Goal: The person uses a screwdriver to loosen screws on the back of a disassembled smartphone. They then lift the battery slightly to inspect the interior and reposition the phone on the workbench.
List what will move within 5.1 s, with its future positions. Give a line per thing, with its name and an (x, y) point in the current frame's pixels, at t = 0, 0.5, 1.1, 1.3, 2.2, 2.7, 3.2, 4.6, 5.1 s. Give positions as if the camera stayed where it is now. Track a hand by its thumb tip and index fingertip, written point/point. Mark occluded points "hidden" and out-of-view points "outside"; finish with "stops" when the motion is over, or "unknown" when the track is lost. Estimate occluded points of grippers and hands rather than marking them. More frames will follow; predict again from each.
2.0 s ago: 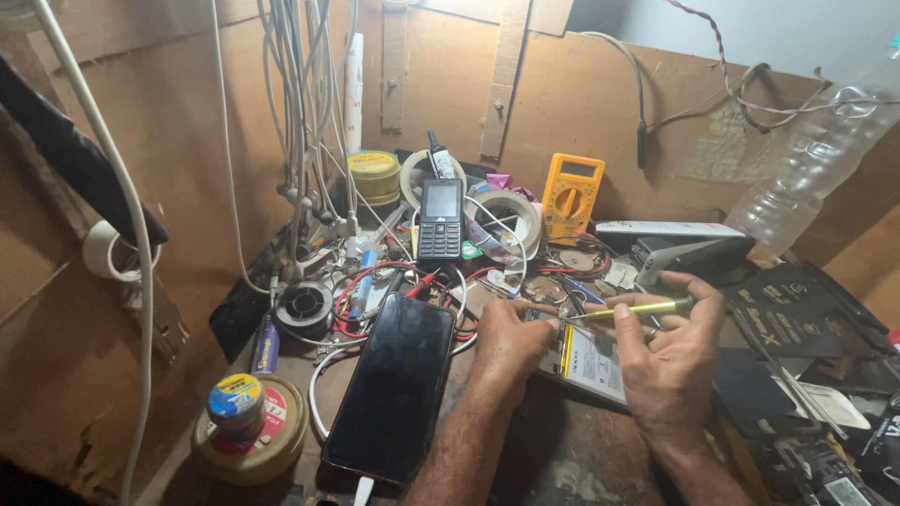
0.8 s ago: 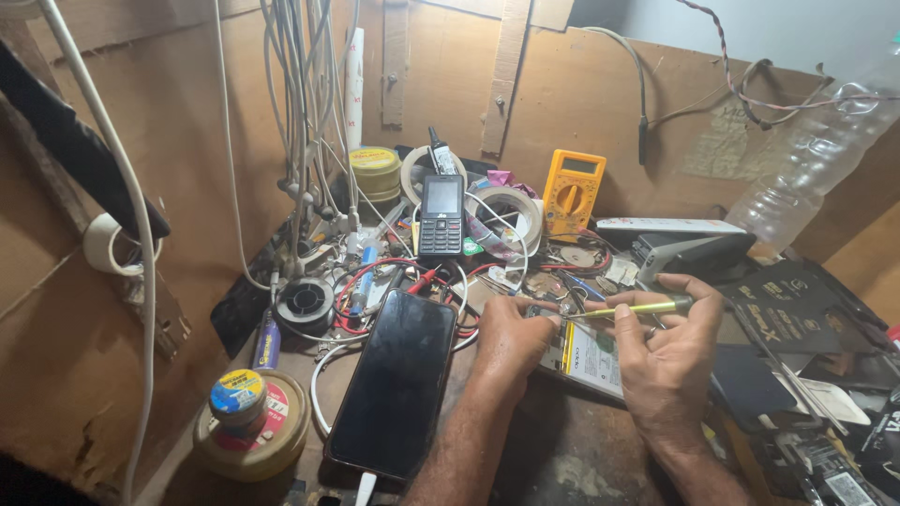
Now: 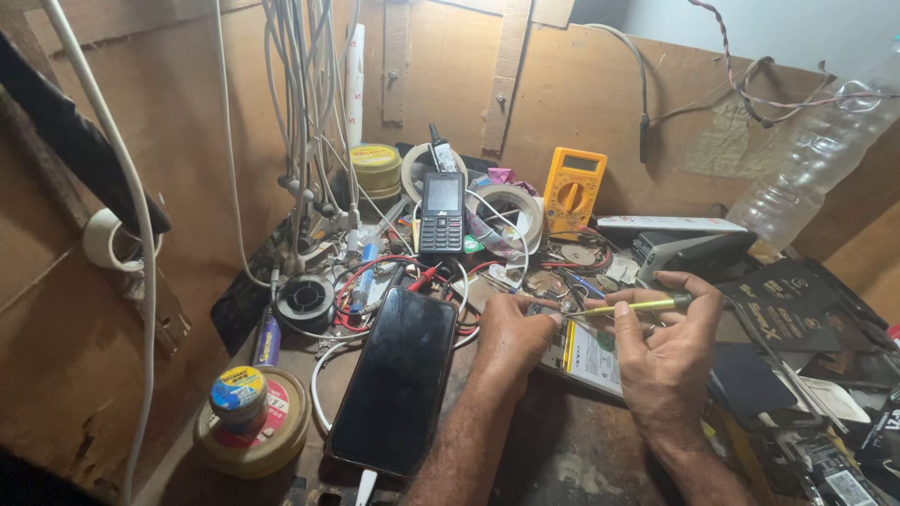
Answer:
yellow-green precision screwdriver: (633, 306) (633, 307) (632, 306) (633, 306) (661, 299) (648, 303) (645, 308) (647, 307) (596, 300)
right hand: (624, 308)/(659, 276) (621, 307)/(657, 277) (620, 307)/(658, 275) (621, 307)/(658, 275) (643, 300)/(690, 261) (633, 299)/(677, 268) (633, 309)/(672, 279) (633, 310)/(673, 279) (586, 318)/(591, 305)

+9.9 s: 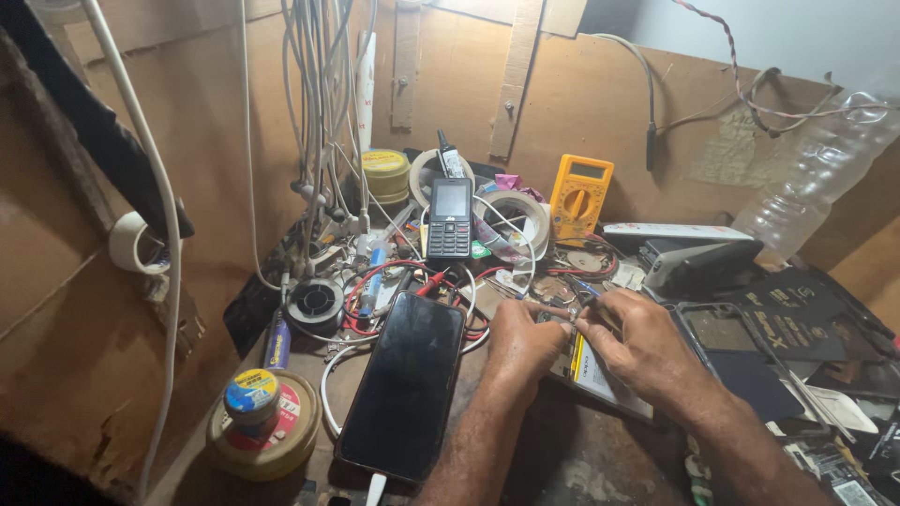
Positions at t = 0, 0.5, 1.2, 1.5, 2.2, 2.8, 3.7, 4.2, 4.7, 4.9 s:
right hand: (585, 327)/(591, 320) (589, 325)/(593, 318) (586, 325)/(590, 314) (585, 324)/(590, 315) (587, 325)/(590, 316) (589, 324)/(591, 314) (570, 308)/(579, 301) (557, 308)/(566, 322) (561, 308)/(577, 320) (562, 303)/(578, 316)

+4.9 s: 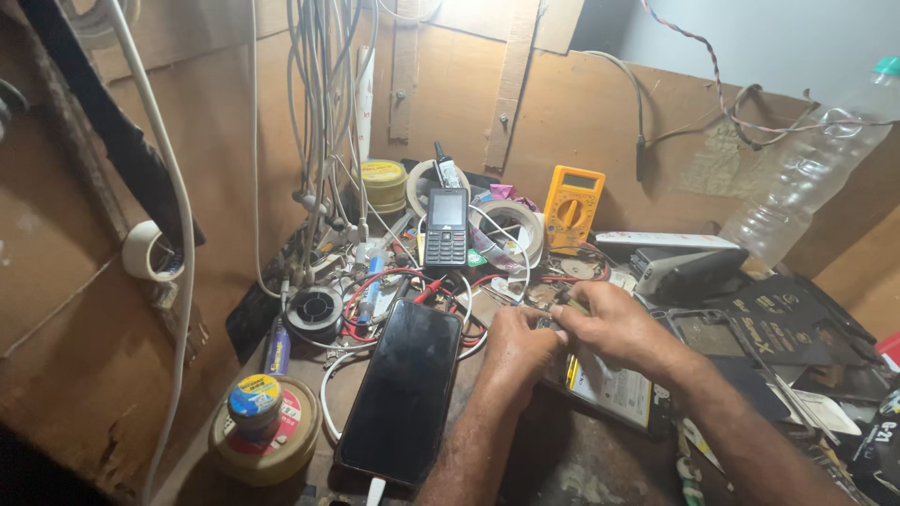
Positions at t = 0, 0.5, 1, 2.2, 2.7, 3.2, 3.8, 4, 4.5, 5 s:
yellow-green precision screwdriver: (572, 302) (581, 301) (577, 299) (574, 298) (582, 299) (568, 290) (615, 393) (608, 411) (677, 386) (647, 356)
opened smartphone with exposed battery: (593, 377) (595, 378) (595, 378) (597, 380) (597, 379) (594, 375) (582, 360) (589, 367) (591, 377) (597, 375)
right hand: (556, 311)/(572, 324) (562, 312)/(564, 311) (552, 315)/(556, 310) (571, 314)/(569, 314) (559, 316)/(572, 335) (546, 314)/(556, 319) (602, 416)/(613, 405) (596, 426)/(602, 417) (643, 388)/(644, 384) (611, 435)/(654, 343)

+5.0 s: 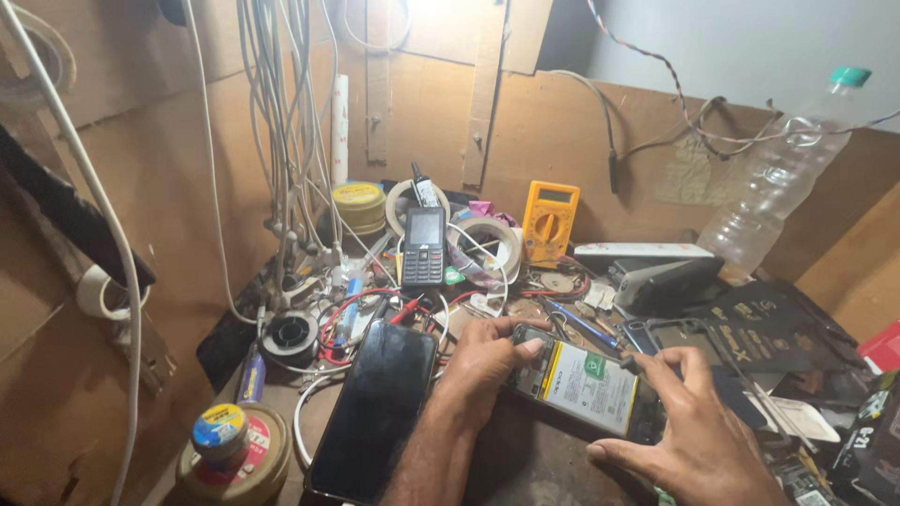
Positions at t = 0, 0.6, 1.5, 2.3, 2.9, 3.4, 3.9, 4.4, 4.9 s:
yellow-green precision screwdriver: (634, 365) (622, 366) (645, 355) (592, 329) (592, 350) stops
opened smartphone with exposed battery: (584, 387) (576, 382) (563, 385) (550, 383) (542, 359) (545, 362) (545, 362) (548, 364) (545, 373)
left hand: (541, 346)/(552, 327) (530, 327)/(533, 310) (541, 332)/(534, 317) (541, 329)/(524, 307) (540, 309)/(528, 296) (544, 312)/(530, 297) (544, 313)/(530, 296) (544, 315)/(530, 297) (542, 323)/(533, 300)
right hand: (600, 448)/(640, 352) (580, 434)/(620, 360) (629, 367)/(640, 352) (608, 342)/(614, 320) (723, 483)/(722, 459) unknown

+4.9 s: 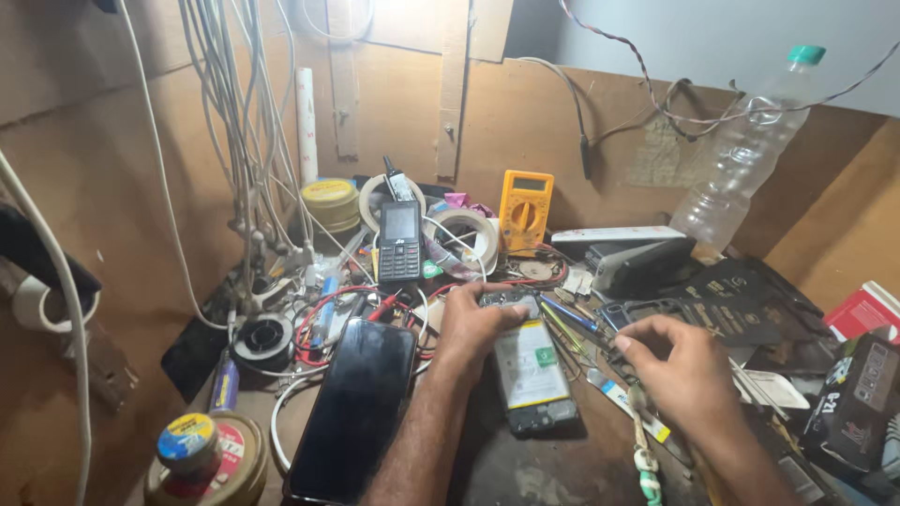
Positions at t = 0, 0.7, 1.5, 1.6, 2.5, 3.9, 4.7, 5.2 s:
yellow-green precision screwdriver: (561, 332) (561, 332) (561, 332) (561, 332) (561, 332) (561, 332) (561, 332) (590, 339)
opened smartphone with exposed battery: (529, 361) (538, 376) (543, 377) (545, 377) (548, 361) stops
dark phone housing frame: (661, 318) (661, 318) (669, 347) (667, 347) (530, 334) (530, 344) (541, 351) (541, 349)
left hand: (524, 312)/(514, 290) (540, 322)/(538, 308) (538, 321)/(531, 304) (537, 321)/(535, 303) (492, 276)/(532, 286) (489, 276)/(527, 282) (506, 280)/(532, 287) (495, 282)/(522, 286)
right hand: (623, 340)/(627, 336) (673, 340)/(691, 325) (657, 389)/(720, 349) (660, 389)/(719, 351) (542, 368)/(604, 331) (523, 379)/(591, 330) (590, 356)/(640, 336) (622, 367)/(630, 352)

